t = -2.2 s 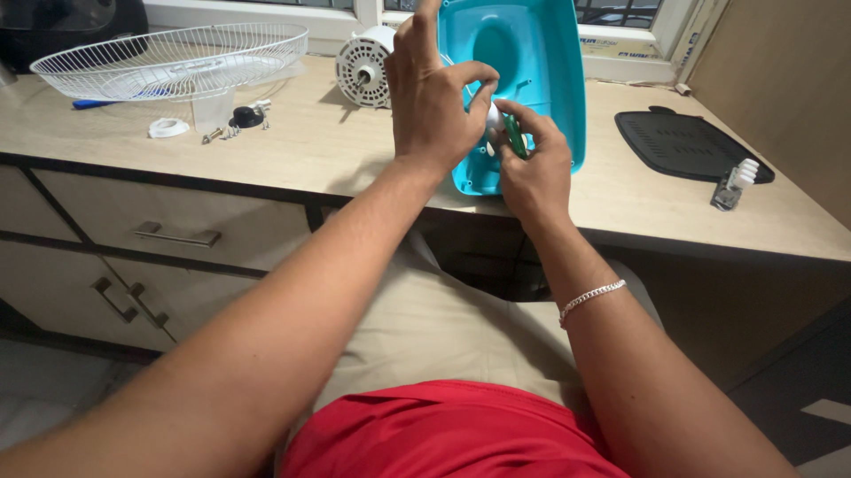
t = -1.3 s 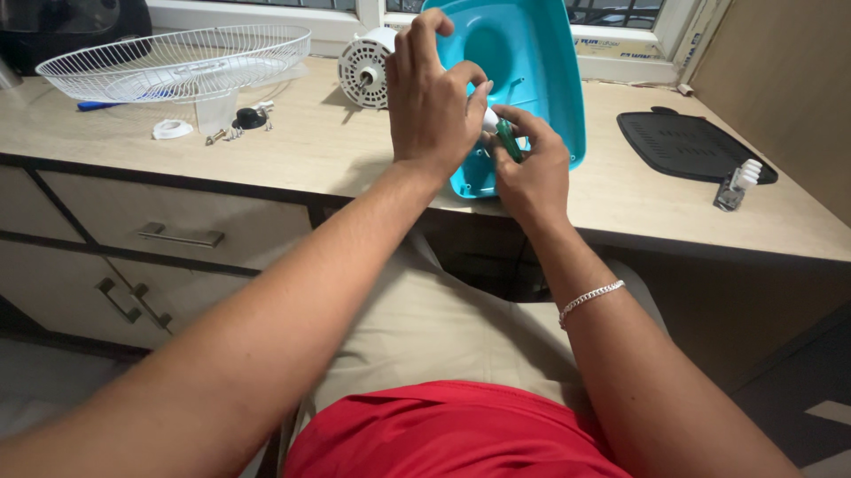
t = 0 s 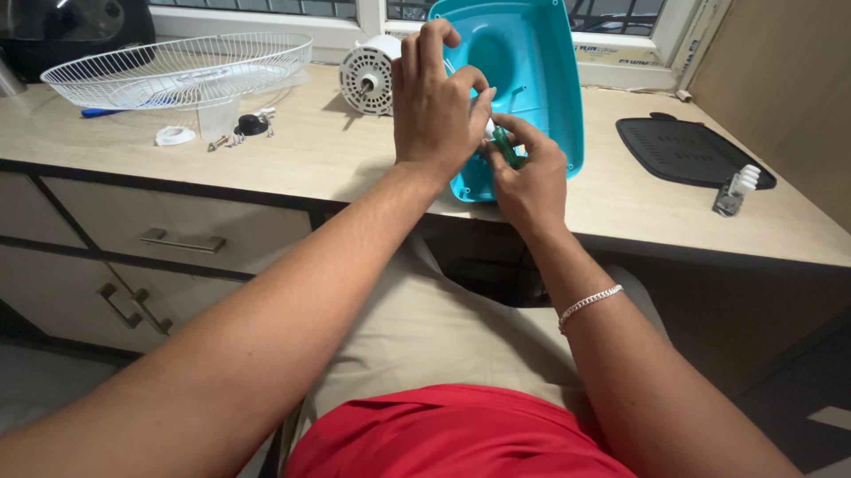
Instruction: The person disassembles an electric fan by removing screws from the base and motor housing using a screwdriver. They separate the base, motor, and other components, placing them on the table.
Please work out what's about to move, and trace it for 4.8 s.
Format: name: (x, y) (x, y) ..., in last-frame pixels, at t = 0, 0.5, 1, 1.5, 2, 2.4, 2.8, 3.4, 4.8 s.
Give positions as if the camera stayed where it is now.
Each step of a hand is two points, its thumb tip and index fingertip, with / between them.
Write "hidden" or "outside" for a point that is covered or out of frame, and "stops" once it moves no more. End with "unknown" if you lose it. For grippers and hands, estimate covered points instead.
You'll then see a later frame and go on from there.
green-handled screwdriver: (504, 145) (504, 145) (506, 146) (506, 146) (505, 145) (509, 145) (524, 139) (519, 138) (538, 140)
white cylindrical capacitor with wires: (488, 127) (490, 128) (490, 125) (489, 123) (491, 124) (494, 123) (495, 112) (492, 109) (497, 115)
left hand: (490, 94)/(474, 96) (483, 97)/(478, 92) (490, 95)/(477, 89) (498, 96)/(478, 98) (499, 95)/(481, 98) (510, 91)/(490, 93) (374, 88)/(368, 89) (271, 135)/(269, 131) (492, 132)/(499, 93)
right hand: (484, 145)/(493, 115) (487, 147)/(493, 114) (487, 145)/(495, 113) (487, 146)/(496, 115) (485, 145)/(496, 116) (493, 143)/(500, 116) (504, 130)/(514, 115) (500, 129)/(510, 115) (509, 124)/(515, 111)

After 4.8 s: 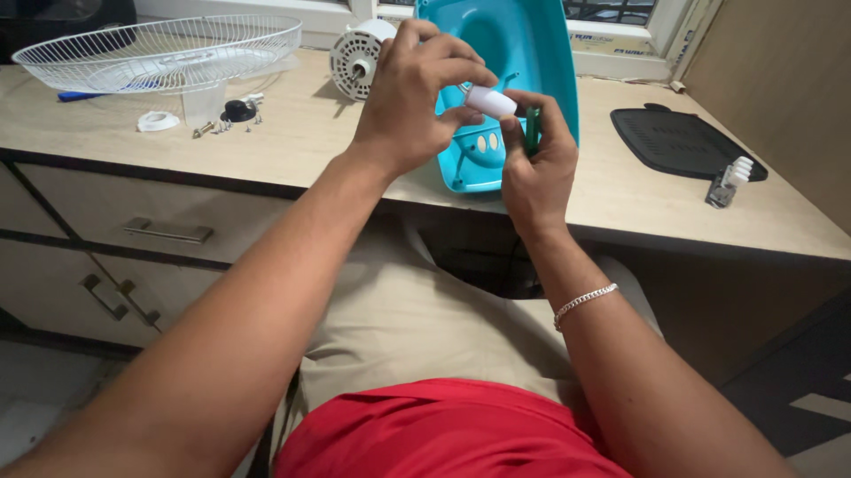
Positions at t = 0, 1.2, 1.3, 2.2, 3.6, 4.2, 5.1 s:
teal plastic fan base: (512, 77) (510, 79) (510, 79) (510, 79) (512, 92) (549, 75) (519, 118)
green-handled screwdriver: (532, 129) (565, 146) (560, 132) (535, 135) (712, 154) (673, 98) (611, 117)
white cylindrical capacitor with wires: (491, 102) (384, 79) (385, 82) (442, 94) (675, 170) (673, 172) (671, 176)
left hand: (486, 119)/(493, 79) (369, 81)/(384, 111) (366, 76)/(384, 110) (430, 100)/(423, 78) (486, 135)/(464, 118) (483, 156)/(497, 98) (465, 119)/(431, 113)
right hand: (503, 112)/(510, 98) (617, 101)/(560, 92) (607, 92)/(557, 92) (502, 93)/(490, 96) (664, 179)/(676, 162) (699, 38)/(673, 71) (565, 151)/(583, 134)

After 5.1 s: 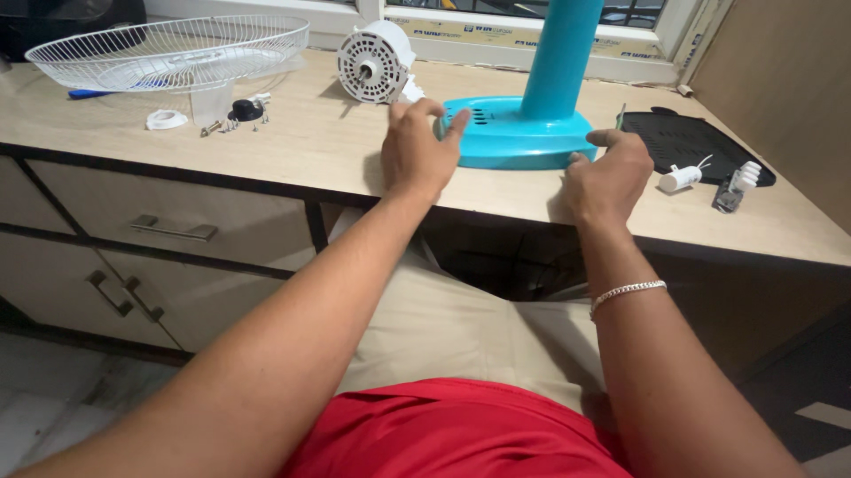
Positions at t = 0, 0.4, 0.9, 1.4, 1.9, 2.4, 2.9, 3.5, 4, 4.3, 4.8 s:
teal plastic fan base: (529, 119) (567, 111) (572, 101) (582, 96) stops
green-handled screwdriver: (621, 119) (540, 151) (585, 124) (555, 131) (549, 145) (546, 145) (543, 145) (544, 143) (561, 142) (571, 132) (529, 133)
white fan motor housing: (375, 62) (375, 62) (375, 62) (375, 62) (385, 57) (385, 60) (388, 61) (436, 90) (474, 113) (466, 111) (463, 108)
left hand: (475, 120)/(441, 114) (490, 129)/(486, 133) (481, 144)/(470, 149) (478, 139)/(469, 144) (381, 81)/(354, 56) (386, 78)/(376, 64) (386, 68)/(381, 93) (467, 113)/(464, 137) (463, 76)/(450, 98) (473, 136)/(443, 64) (459, 165)/(424, 60)
right hand: (574, 152)/(593, 136) (510, 157)/(521, 145) (538, 139)/(572, 129) (531, 156)/(539, 145) (524, 161)/(531, 153) (524, 163)/(526, 158) (521, 162)/(525, 157) (524, 163)/(528, 157) (557, 148)/(543, 149) (567, 131)/(572, 123) (527, 137)/(530, 139)

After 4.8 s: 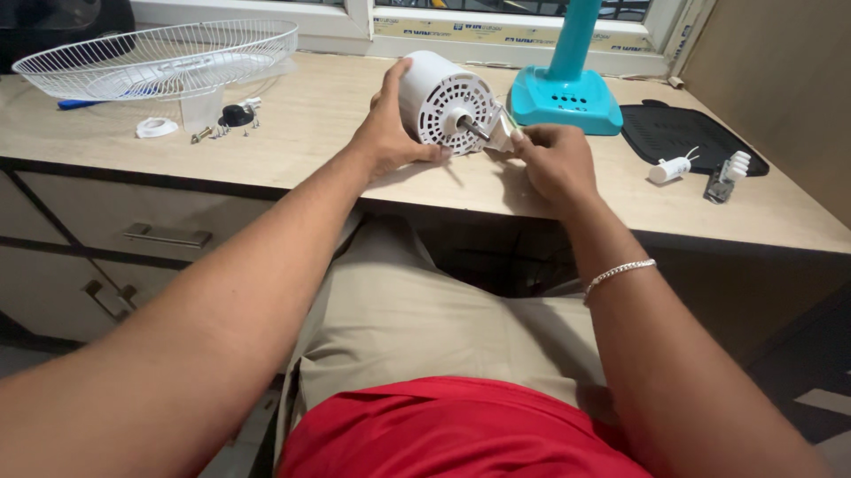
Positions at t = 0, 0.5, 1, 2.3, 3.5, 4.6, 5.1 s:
green-handled screwdriver: (515, 127) (494, 141) (501, 150) (504, 143) (510, 144) (512, 141) (515, 136)
left hand: (447, 162)/(407, 58) (441, 154)/(391, 50) (445, 154)/(384, 50) (444, 156)/(389, 55) stops
right hand: (513, 131)/(516, 133) (497, 133)/(488, 153) (505, 133)/(490, 155) (485, 133)/(492, 129) (486, 137)/(502, 137) (492, 140)/(496, 128) (496, 136)/(503, 124)

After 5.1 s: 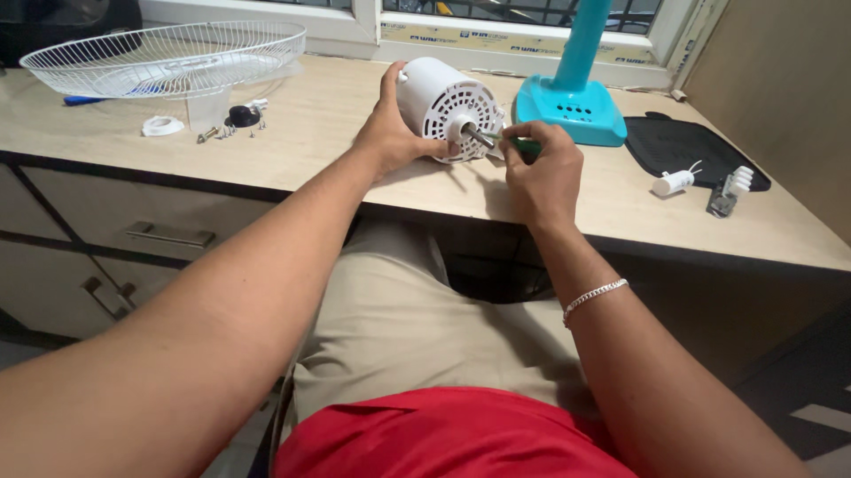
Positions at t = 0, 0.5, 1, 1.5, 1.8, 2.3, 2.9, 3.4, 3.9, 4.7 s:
right hand: (502, 143)/(508, 132) (501, 144)/(507, 135) (499, 140)/(512, 132) (500, 134)/(503, 151) (505, 132)/(506, 149) (504, 133)/(506, 147) (500, 142)/(508, 135) (498, 145)/(503, 137) (500, 149)/(508, 127) (504, 137)/(512, 143)

